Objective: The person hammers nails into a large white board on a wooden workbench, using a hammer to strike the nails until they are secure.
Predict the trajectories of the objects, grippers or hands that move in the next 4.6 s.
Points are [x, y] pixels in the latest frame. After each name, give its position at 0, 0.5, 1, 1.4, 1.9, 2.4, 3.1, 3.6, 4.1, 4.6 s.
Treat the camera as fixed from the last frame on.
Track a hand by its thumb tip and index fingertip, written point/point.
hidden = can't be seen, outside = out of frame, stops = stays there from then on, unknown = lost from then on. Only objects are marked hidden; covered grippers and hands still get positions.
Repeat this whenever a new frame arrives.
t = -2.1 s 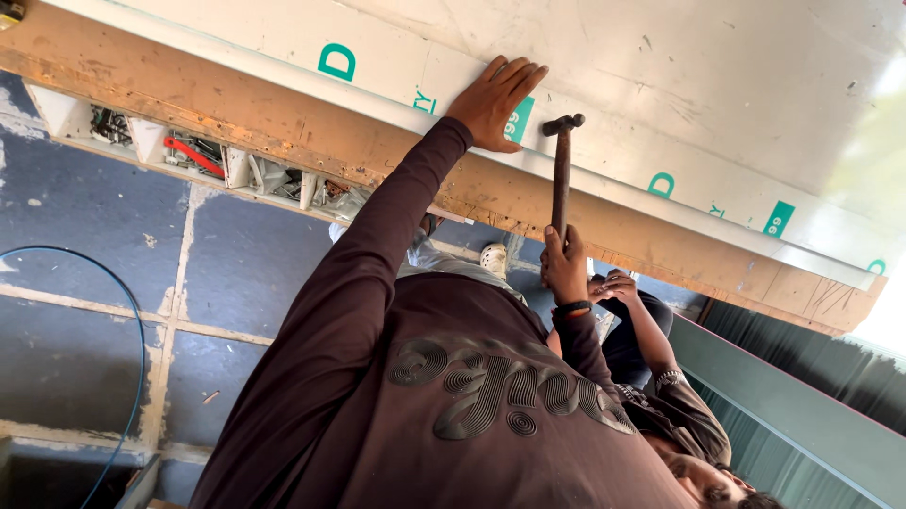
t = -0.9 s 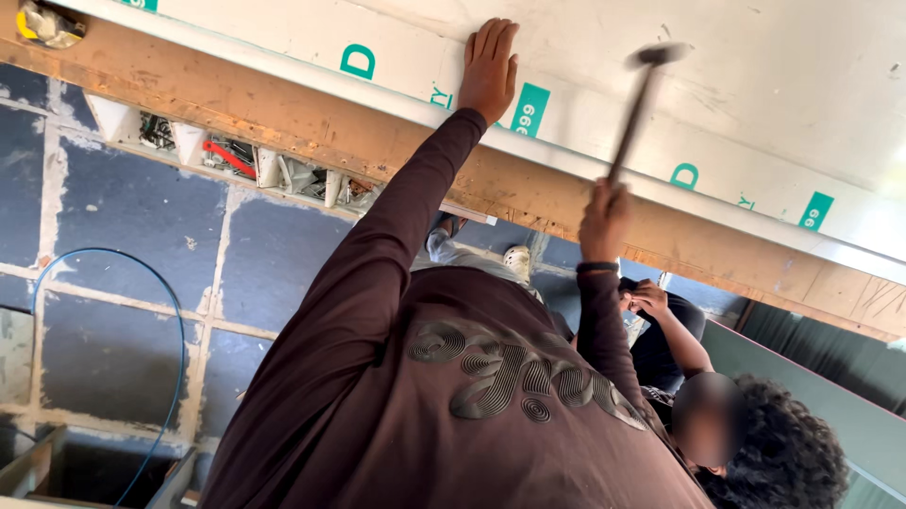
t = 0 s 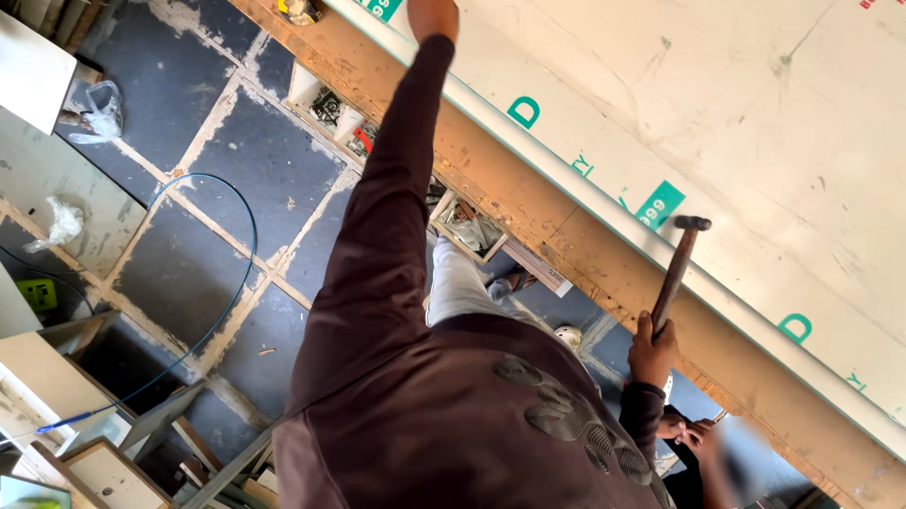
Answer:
right hand: [644, 313]/[644, 331] [641, 324]/[644, 338] [639, 328]/[640, 342] [636, 331]/[646, 338] [637, 326]/[640, 340] [656, 321]/[651, 332] [655, 288]/[653, 307] [663, 289]/[661, 306] stops

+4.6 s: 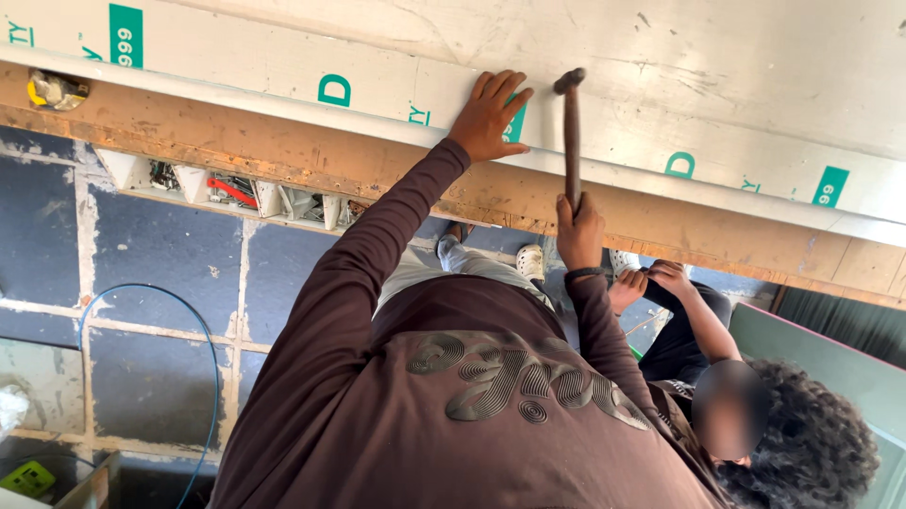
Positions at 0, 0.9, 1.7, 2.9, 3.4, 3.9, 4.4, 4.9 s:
left hand: [527, 149]/[529, 89] [522, 147]/[526, 88] [522, 142]/[526, 85] [520, 150]/[524, 92] [516, 153]/[520, 95] stops
right hand: [563, 193]/[572, 208] [586, 172]/[592, 177] [653, 119]/[644, 134] [671, 73]/[662, 56] [664, 73]/[657, 59] [662, 83]/[654, 72] [666, 99]/[657, 80] [638, 135]/[628, 110]

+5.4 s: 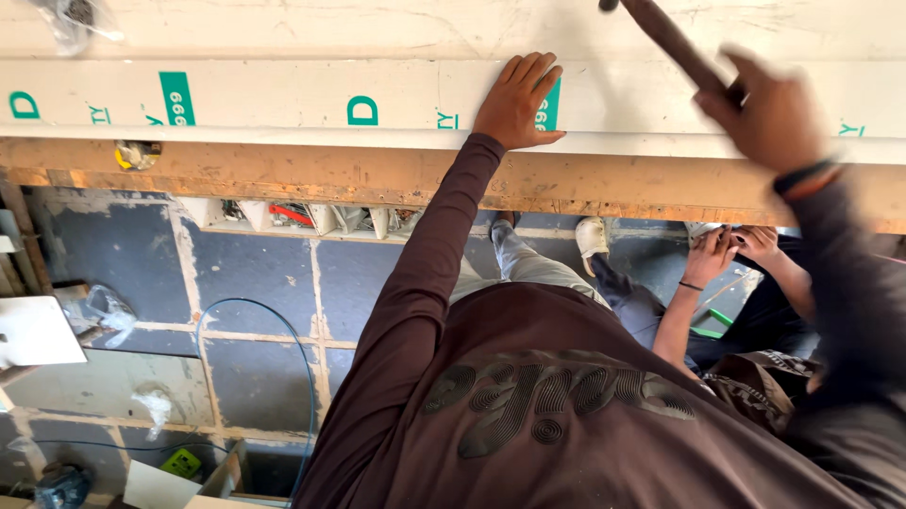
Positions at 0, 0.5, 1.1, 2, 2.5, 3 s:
right hand: [698, 101]/[716, 70] [610, 183]/[616, 178] [612, 181]/[618, 186] [617, 177]/[623, 184] [620, 179]/[621, 183] [613, 187]/[618, 189]

